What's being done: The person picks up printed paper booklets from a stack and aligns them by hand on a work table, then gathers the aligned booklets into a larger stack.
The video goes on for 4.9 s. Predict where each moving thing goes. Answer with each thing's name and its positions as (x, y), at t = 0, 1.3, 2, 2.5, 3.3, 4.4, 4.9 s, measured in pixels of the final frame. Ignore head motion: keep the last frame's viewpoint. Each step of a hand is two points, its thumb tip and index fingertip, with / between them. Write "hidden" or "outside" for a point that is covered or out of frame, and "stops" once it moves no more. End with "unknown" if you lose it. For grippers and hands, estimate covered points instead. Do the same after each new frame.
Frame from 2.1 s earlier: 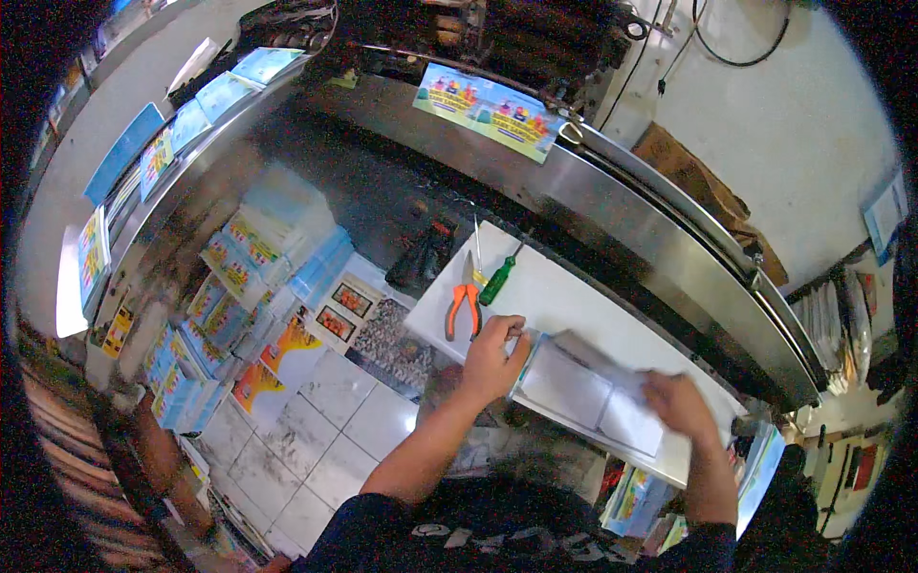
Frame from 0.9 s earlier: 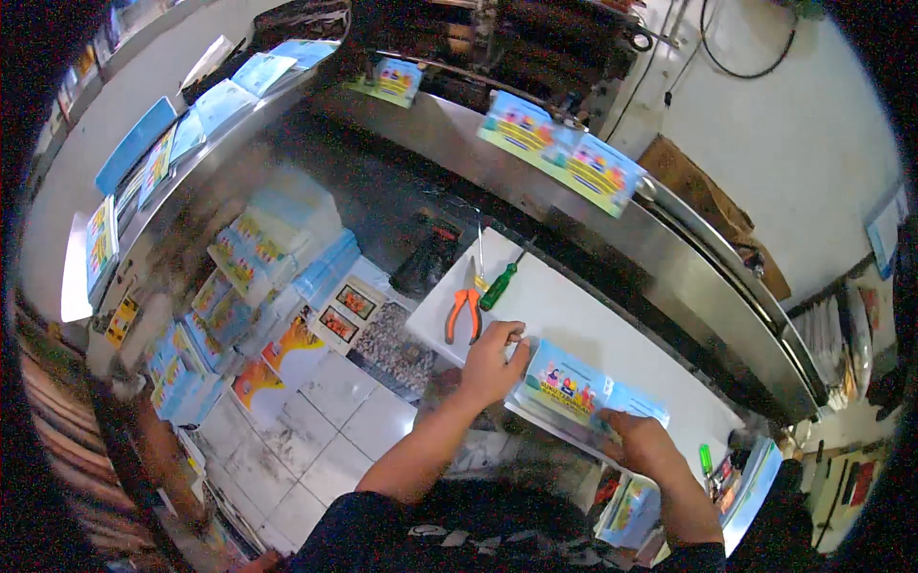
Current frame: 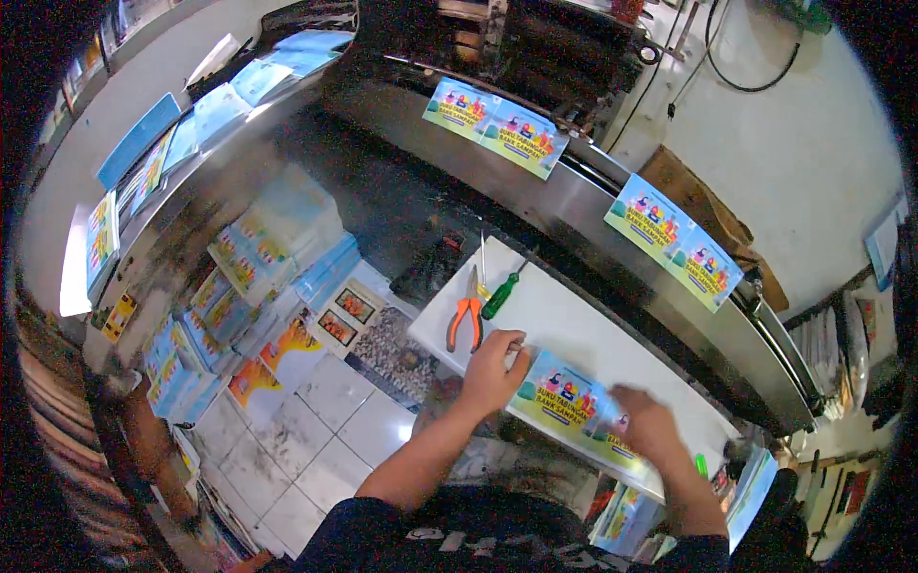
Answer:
blue and yellow printed booklet: hidden (589, 413) (606, 393) (678, 228) (539, 149) (539, 149) hidden
blue and yellow printed booklet: hidden hidden hidden (594, 412) (586, 409) (501, 125) (501, 125)
right hand: (608, 428)/(614, 395) (670, 316)/(671, 300) (658, 391)/(659, 384) (695, 260)/(690, 239) (594, 457)/(604, 414) (583, 463)/(594, 414) (596, 454)/(602, 414)

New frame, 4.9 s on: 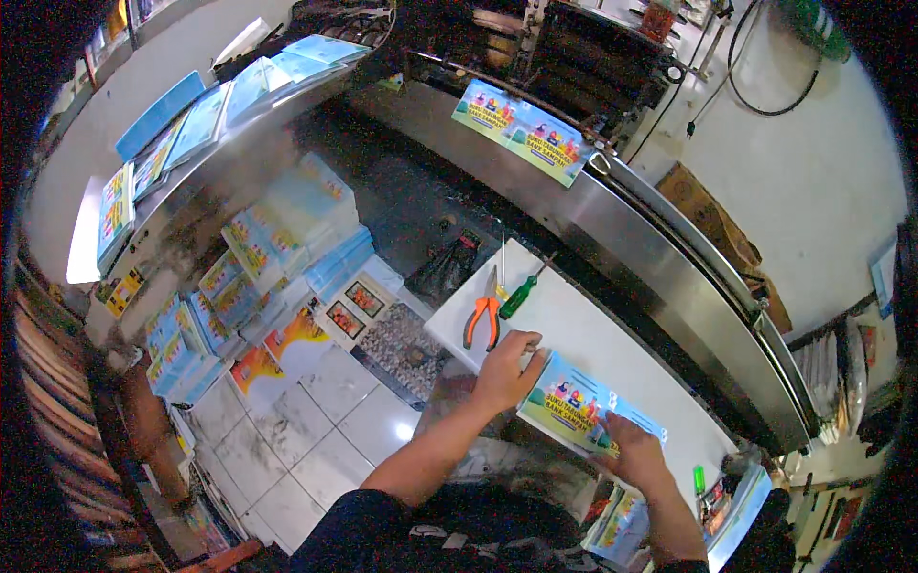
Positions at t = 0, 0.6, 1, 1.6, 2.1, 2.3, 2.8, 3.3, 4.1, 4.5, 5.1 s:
blue and yellow printed booklet: (592, 414) (705, 238) (523, 132) (523, 132) (523, 132) (523, 132) hidden hidden hidden hidden hidden
blue and yellow printed booklet: hidden (597, 416) (597, 416) (592, 411) (706, 230) (660, 229) (660, 229) hidden hidden hidden hidden
left hand: (542, 353)/(536, 340) (542, 353)/(537, 336) (542, 356)/(537, 340) (541, 355)/(535, 340) (542, 353)/(536, 337) (541, 355)/(534, 339) (537, 352)/(531, 338) (539, 380)/(539, 365) (496, 392)/(494, 384) (472, 434)/(469, 425) (450, 441)/(447, 433)
right hand: (597, 458)/(605, 419) (712, 268)/(710, 246) (588, 467)/(597, 425) (604, 456)/(604, 429) (704, 274)/(702, 259) (656, 332)/(659, 309) (580, 270)/(606, 248) (588, 307)/(597, 279) (678, 389)/(688, 377) (632, 431)/(654, 409) (615, 440)/(643, 411)

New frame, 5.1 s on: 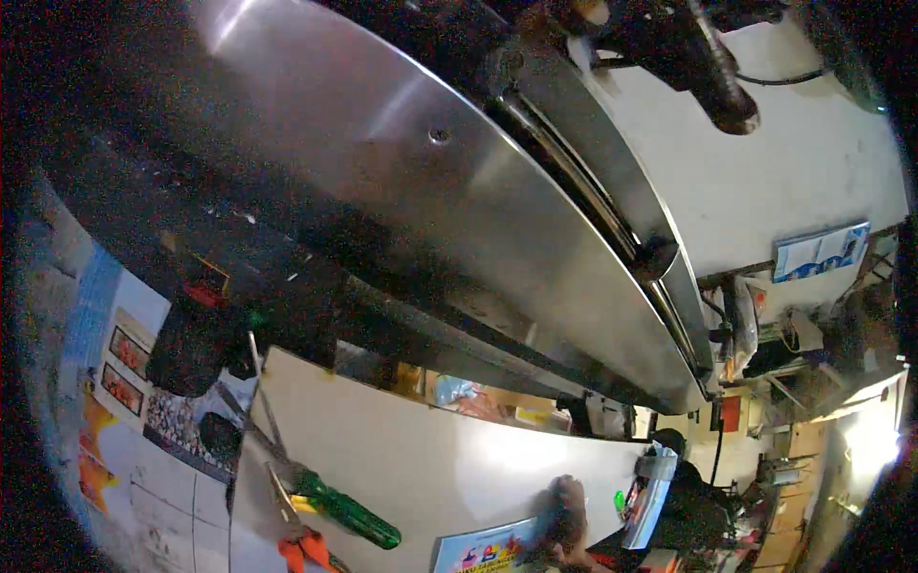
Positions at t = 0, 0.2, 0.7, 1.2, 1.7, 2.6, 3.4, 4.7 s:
blue and yellow printed booklet: hidden hidden (320, 558) outside (471, 540) stops
left hand: (320, 530)/(309, 515) (314, 526)/(303, 511) (311, 554)/(302, 530) unknown
right hand: (546, 546)/(562, 486) (548, 546)/(559, 489) (557, 516)/(581, 471) outside/(638, 567) (503, 564)/(505, 539) (522, 572)/(514, 543) (521, 572)/(515, 542) outside/(523, 540)

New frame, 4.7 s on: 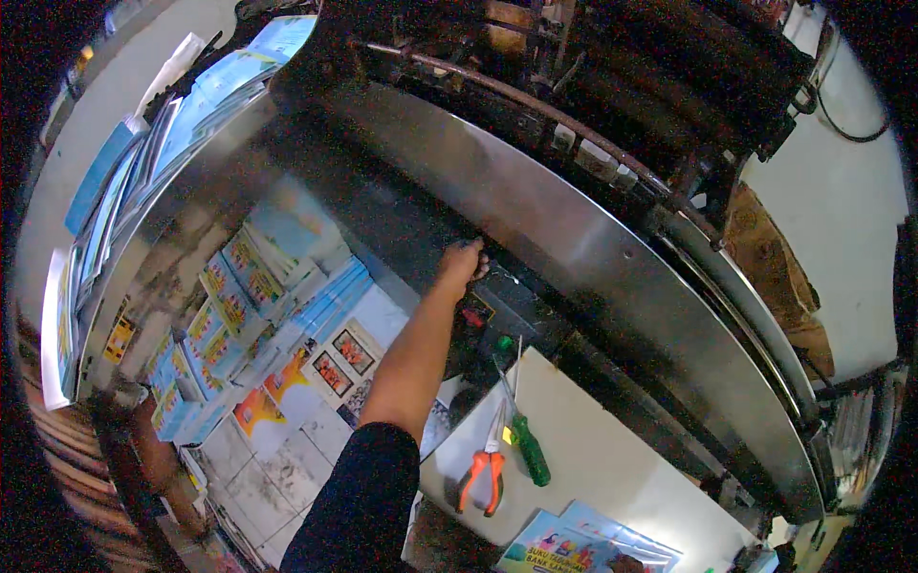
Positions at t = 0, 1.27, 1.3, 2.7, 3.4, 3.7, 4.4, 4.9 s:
blue and yellow printed booklet: (577, 553) (591, 554) (607, 550) (763, 379) stops
blue and yellow printed booklet: (624, 533) (624, 533) (624, 533) (624, 533) (623, 531) (621, 531) hidden (566, 211)
left hand: (481, 241)/(481, 246) (433, 268)/(432, 263) (408, 280)/(407, 271) outside/(511, 569) outside/(577, 569) outside/(577, 568) (478, 552)/(477, 529) (481, 500)/(462, 466)
right hand: outside/(612, 561) outside/(659, 558) (677, 570)/(674, 551) outside/(606, 562) (669, 504)/(676, 481) (668, 501)/(673, 473) (871, 395)/(888, 361) (672, 462)/(682, 452)

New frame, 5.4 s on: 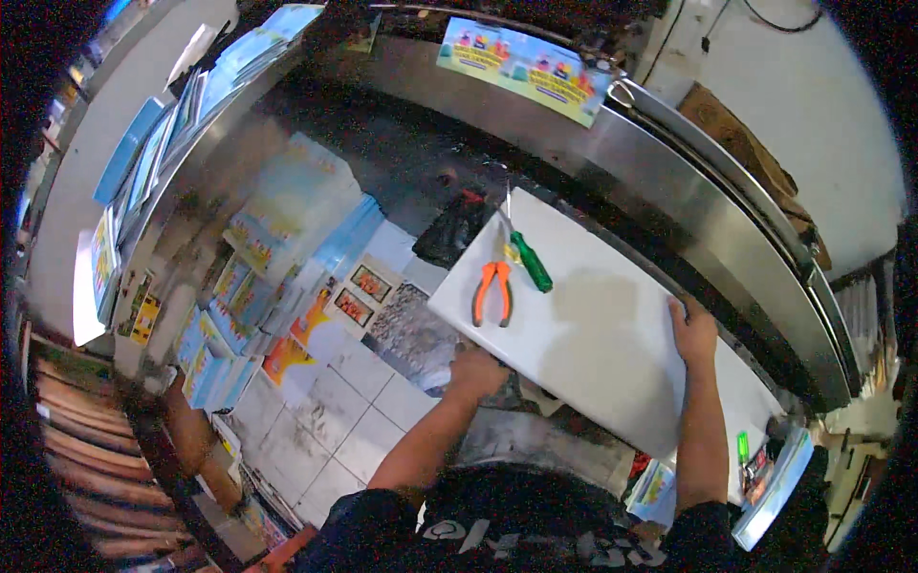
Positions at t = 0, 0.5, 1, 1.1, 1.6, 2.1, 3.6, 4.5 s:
blue and yellow printed booklet: (524, 69) (524, 69) (524, 69) (524, 69) (436, 43) (424, 103) (531, 75) (531, 75)
left hand: (508, 365)/(489, 338) (503, 363)/(480, 334) (402, 142)/(403, 147) (429, 86)/(433, 98) (428, 58)/(428, 64) (404, 140)/(408, 135) (651, 282)/(643, 278) (629, 410)/(635, 393)
right hand: (672, 303)/(682, 299) (671, 295)/(679, 293) (678, 300)/(685, 301) (680, 299)/(688, 302) (680, 304)/(683, 301) (671, 304)/(683, 300) (675, 335)/(674, 331) (684, 356)/(684, 354)

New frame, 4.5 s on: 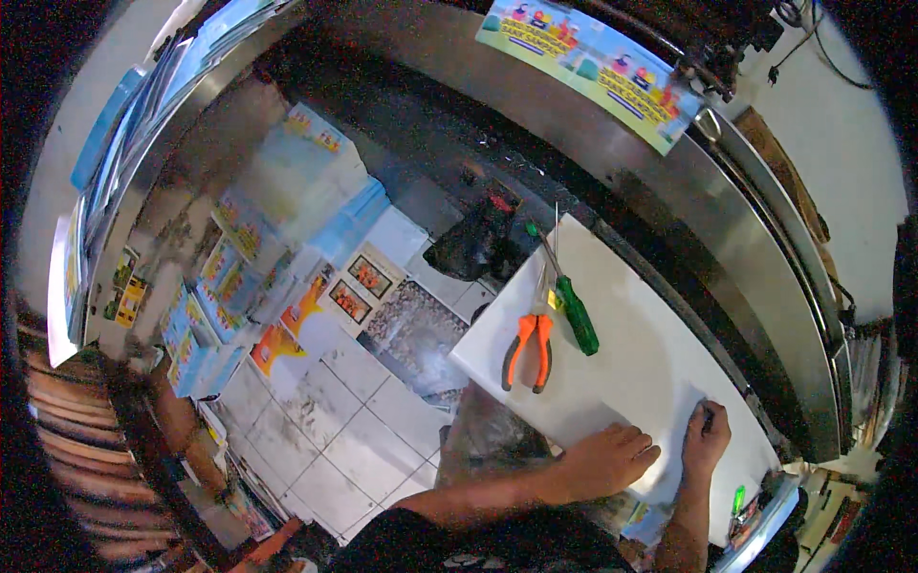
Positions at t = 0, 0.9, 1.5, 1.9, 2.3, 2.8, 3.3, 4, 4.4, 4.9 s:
blue and yellow printed booklet: (588, 69) (588, 69) (451, 20) (433, 39) (299, 204) (510, 531) (619, 523) (610, 568) (615, 561) (347, 436)
left hand: (638, 468)/(649, 450) (584, 146)/(569, 137) (416, 19)/(417, 24) (390, 71)/(392, 72) (292, 238)/(277, 211) (439, 526)/(422, 442) (418, 492)/(396, 429) (419, 565)/(409, 535) (654, 523)/(665, 515) (161, 344)/(166, 334)
right hand: (703, 409)/(703, 406) (703, 412)/(703, 413) (703, 417)/(702, 422) (703, 415)/(702, 419) (698, 401)/(701, 400) (650, 495)/(726, 515) (719, 484)/(708, 459) (700, 504)/(697, 486) (635, 543)/(655, 477) (648, 384)/(637, 381)

